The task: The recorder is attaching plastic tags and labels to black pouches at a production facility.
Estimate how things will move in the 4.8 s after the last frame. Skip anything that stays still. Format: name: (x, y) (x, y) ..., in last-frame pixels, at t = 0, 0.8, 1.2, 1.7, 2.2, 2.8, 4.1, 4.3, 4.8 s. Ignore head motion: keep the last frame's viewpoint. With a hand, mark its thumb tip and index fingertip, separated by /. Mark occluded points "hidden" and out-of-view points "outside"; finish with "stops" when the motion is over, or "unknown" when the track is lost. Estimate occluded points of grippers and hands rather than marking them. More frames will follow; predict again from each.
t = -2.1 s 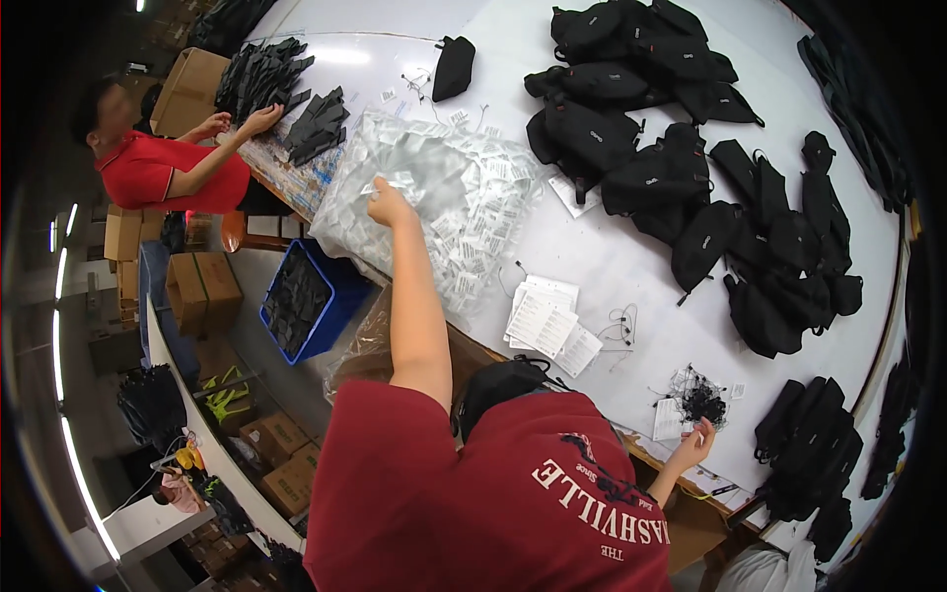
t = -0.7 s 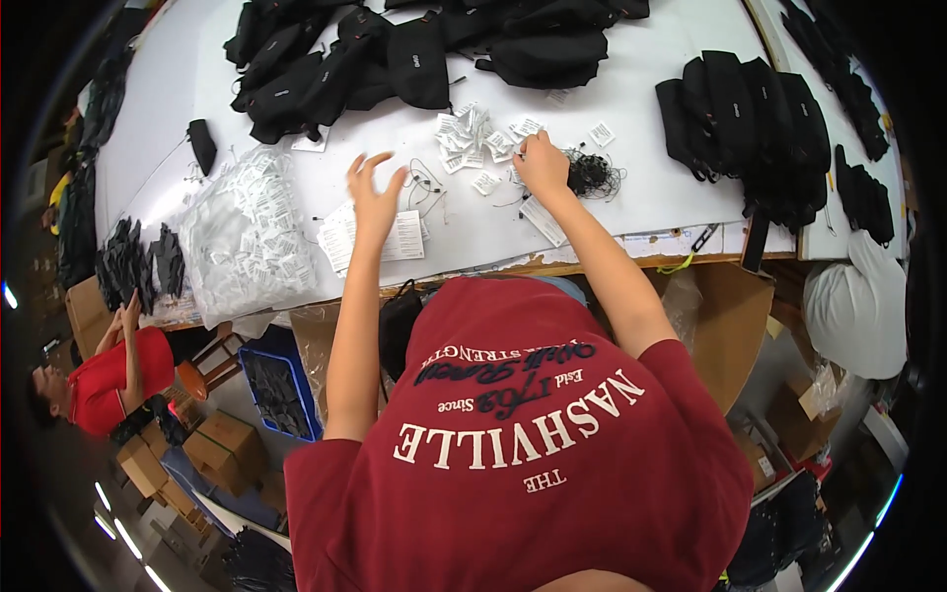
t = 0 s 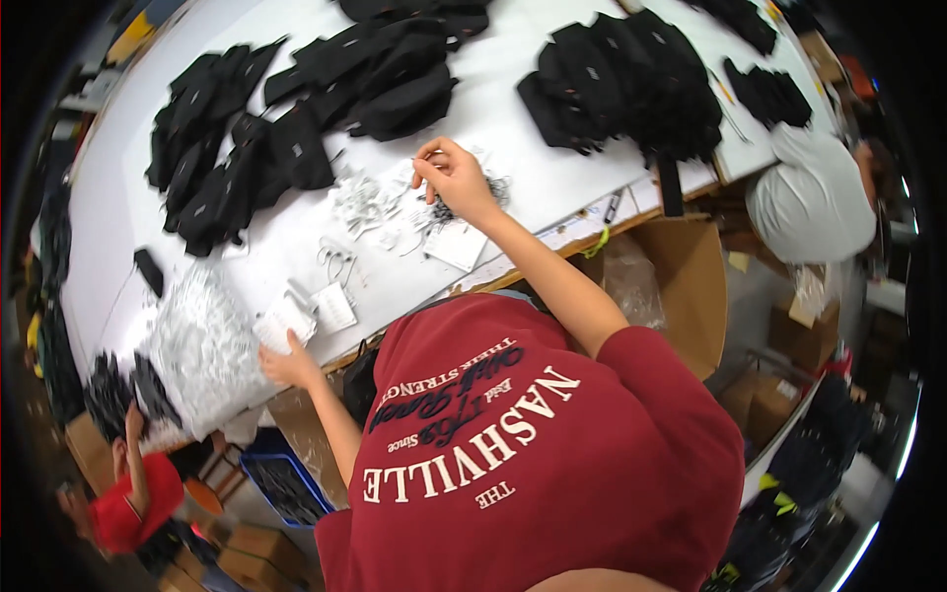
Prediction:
black zip pouch: hidden hidden hidden hidden hidden (416, 174) (404, 270) stops
black zip pouch: hidden hidden hidden hidden hidden (374, 131) (358, 205) stops
black zip pouch: hidden hidden hidden hidden hidden (397, 128) (395, 214) stops
black and white hang tag: (289, 318) (344, 278) (364, 287) (393, 321) (397, 232) (472, 210) hidden hidden (410, 259)
black tag string: (429, 160) (371, 255) (380, 249) (377, 267) (412, 222) (497, 208) hidden hidden (419, 239)
left hand: (286, 335)/(261, 350) (357, 269)/(349, 262) (349, 291)/(354, 264) (366, 277)/(368, 276) (377, 152)/(369, 151) (384, 160)/(354, 135) (398, 255)/(397, 248) (399, 265)/(397, 258) (393, 252)/(398, 249)
right hand: (413, 167)/(417, 167) (370, 253)/(373, 244) (379, 255)/(377, 241) (384, 260)/(391, 262) (416, 219)/(416, 227) (497, 201)/(495, 209) (420, 259)/(417, 250) (418, 270)/(418, 262) (441, 233)/(442, 220)

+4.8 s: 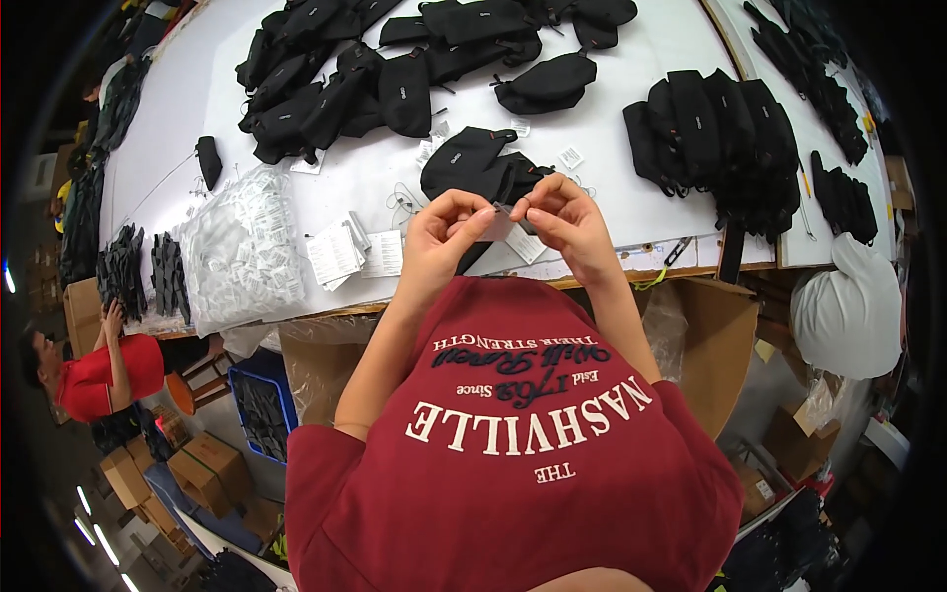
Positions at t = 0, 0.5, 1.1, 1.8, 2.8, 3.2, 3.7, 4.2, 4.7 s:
black zip pouch: (482, 237) (488, 233) (489, 241) (489, 217) (484, 233) (474, 245) (503, 257) (503, 241) (465, 264)
black and white hang tag: (496, 225) (508, 228) (524, 233) hidden (523, 271) (525, 270) hidden hidden hidden
black tag string: (511, 210) (508, 207) (515, 209) (510, 223) (534, 234) (543, 229) (573, 212) hidden hidden
black product card: hidden hidden hidden hidden hidden hidden hidden (560, 260) (624, 244)
left hand: (484, 212)/(487, 212) (484, 214)/(494, 217) (504, 218)/(507, 213) (509, 221)/(487, 202) (501, 255)/(507, 220) (481, 248)/(487, 225) (485, 257)/(485, 242) (478, 242)/(472, 234) (445, 264)/(441, 264)
right hand: (533, 213)/(537, 201) (525, 207)/(538, 201) (527, 195)/(531, 217) (517, 217)/(526, 226) (555, 193)/(550, 223) (574, 184)/(561, 218) (613, 160)/(599, 190) (565, 218)/(535, 232) (626, 254)/(626, 245)

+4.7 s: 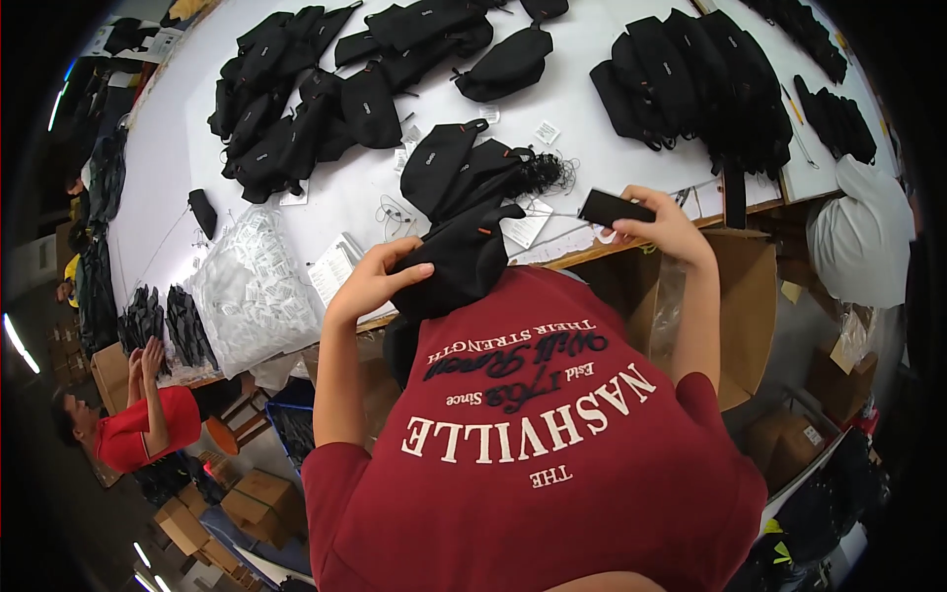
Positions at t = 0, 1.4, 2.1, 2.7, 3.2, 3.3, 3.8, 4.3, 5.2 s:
black zip pouch: (454, 263) (465, 289) (476, 264) (461, 208) (430, 215) (425, 213) (454, 268) (387, 249) (444, 242)
black product card: (614, 210) (462, 196) hidden hidden hidden hidden hidden hidden hidden
small white packet: hidden hidden (389, 166) (470, 180) hidden hidden hidden hidden hidden
left hand: (434, 268)/(432, 268) (453, 309)/(444, 298) (397, 158)/(388, 158) (443, 172)/(440, 164) (377, 189)/(386, 173) (370, 185)/(379, 172) (427, 188)/(447, 174) (335, 145)/(368, 139) (406, 255)/(378, 235)
right hand: (617, 221)/(617, 211) (473, 196)/(487, 200) (529, 277)/(533, 266) (513, 222)/(508, 212) (490, 234)/(484, 218) (495, 217)/(501, 205) (465, 176)/(454, 155) (474, 311)/(471, 298) (529, 198)/(504, 201)

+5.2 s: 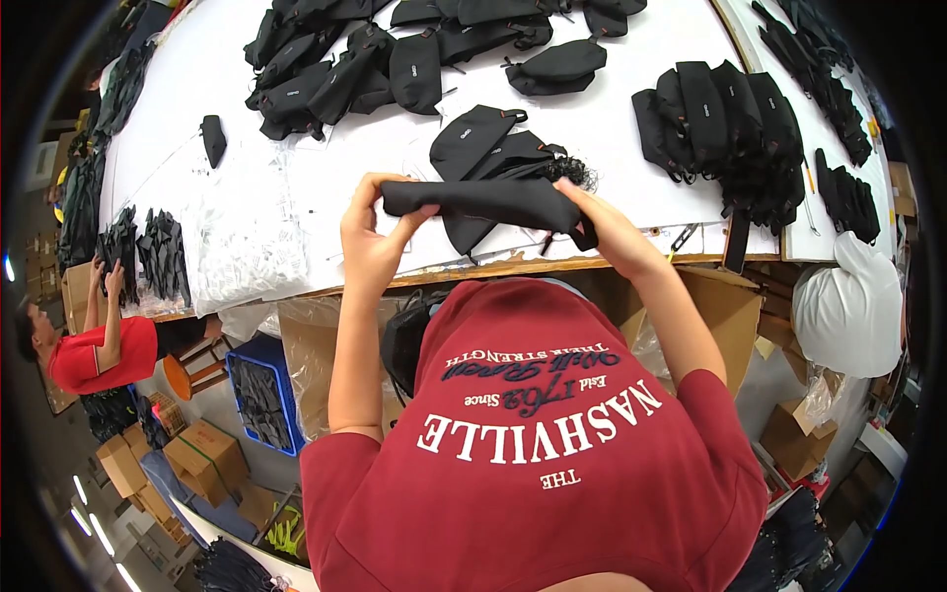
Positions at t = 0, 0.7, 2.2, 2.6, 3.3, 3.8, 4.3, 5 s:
black zip pouch: (484, 204) (546, 231) (656, 210) stops
black zip pouch: (468, 139) (468, 139) (468, 139) (468, 139) (468, 139) (468, 139) (448, 154) (458, 173)
black and white hang tag: hidden hidden (351, 207) (468, 191) (483, 233) (538, 210) (568, 148) (533, 162)
black tag string: hidden hidden (621, 133) (515, 168) (508, 200) (549, 175) (585, 143) (532, 173)
left hand: (435, 212)/(412, 185) (500, 211)/(501, 197) (350, 191)/(331, 187) (488, 190)/(486, 172) (487, 194)/(488, 199) (544, 174)/(539, 177) (507, 126)/(503, 117) (478, 215)/(479, 205)
right hand: (568, 186)/(540, 184) (603, 211)/(602, 205) (616, 122)/(613, 124) (528, 171)/(533, 168) (514, 203)/(521, 199) (555, 182)/(556, 187) (590, 147)/(587, 151) (502, 210)/(500, 201)

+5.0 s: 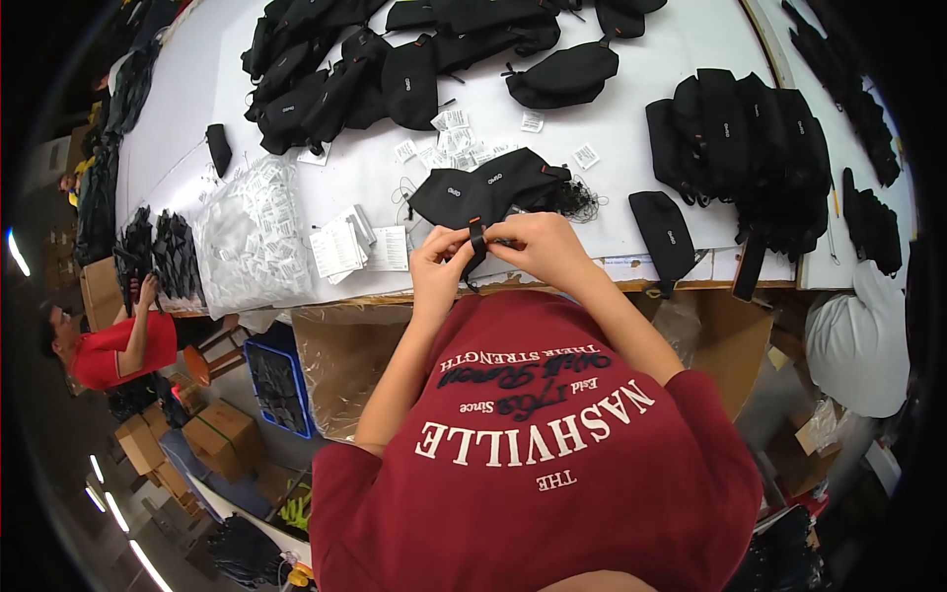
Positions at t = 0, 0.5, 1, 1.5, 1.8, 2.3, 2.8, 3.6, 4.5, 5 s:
black zip pouch: (450, 200) (446, 222) (439, 225) (439, 240) (457, 232) (456, 250) (449, 279) (454, 295) (456, 297) (449, 293)
black and white hang tag: (521, 202) (486, 220) (476, 233) (492, 262) hidden hidden hidden hidden hidden hidden
black tag string: (519, 214) (466, 249) (480, 258) (479, 247) hidden hidden hidden hidden hidden hidden
black product card: hidden hidden hidden hidden hidden hidden hidden hidden (532, 175) (492, 169)
left hand: (469, 245)/(471, 235) (433, 253)/(436, 247) (470, 267)/(468, 267) (490, 294)/(487, 288) (531, 310)/(526, 302) (450, 267)/(436, 250) (446, 301)/(457, 284) (436, 314)/(426, 304) (445, 319)/(433, 303) (441, 321)/(425, 307)
right hand: (490, 246)/(489, 235) (515, 232)/(512, 230) (488, 255)/(483, 244) (477, 234)/(483, 227) (479, 250)/(483, 227) (494, 256)/(494, 242) (490, 280)/(483, 268) (519, 310)/(496, 270) (535, 150)/(523, 173) (501, 155)/(489, 176)

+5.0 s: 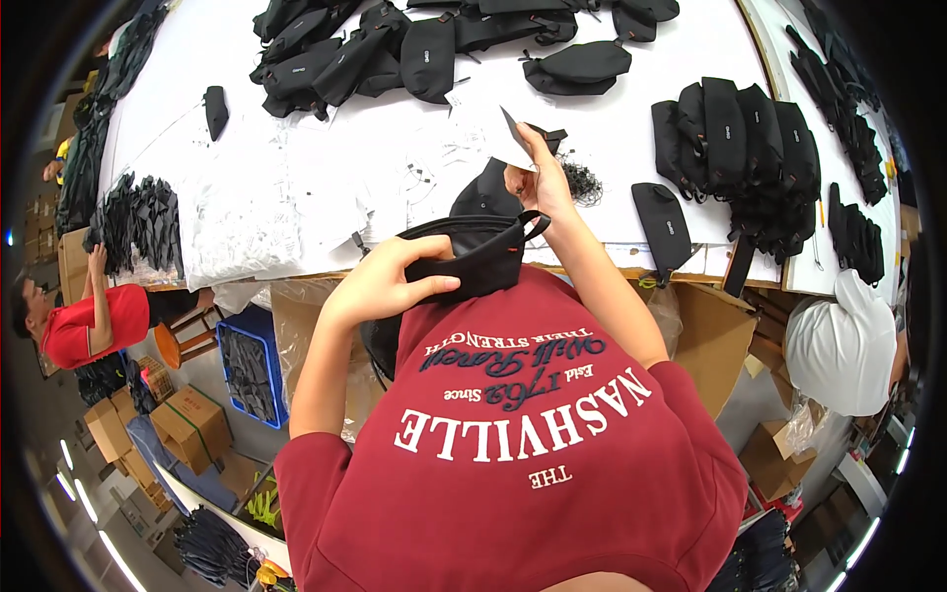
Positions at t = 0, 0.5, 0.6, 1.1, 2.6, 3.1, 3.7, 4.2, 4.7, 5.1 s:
black zip pouch: (466, 255) (470, 225) (475, 212) (490, 210) (452, 225) (407, 213) (462, 200) (499, 216) (684, 196) (688, 216)
left hand: (455, 284)/(437, 270) (450, 250)/(442, 231) (458, 233)/(452, 213) (481, 144)/(473, 135) (432, 128)/(445, 111) (365, 92)/(389, 85) (385, 203)/(364, 150) (431, 204)/(427, 180) (425, 192)/(407, 175) (363, 208)/(322, 195)
right hand: (523, 128)/(508, 148) (531, 120)/(522, 137) (515, 137)/(518, 149) (517, 234)/(533, 226) (525, 153)/(522, 122) (470, 262)/(471, 251) (545, 174)/(519, 171) (558, 205)/(565, 177) (709, 224)/(709, 220) (637, 196)/(640, 193)

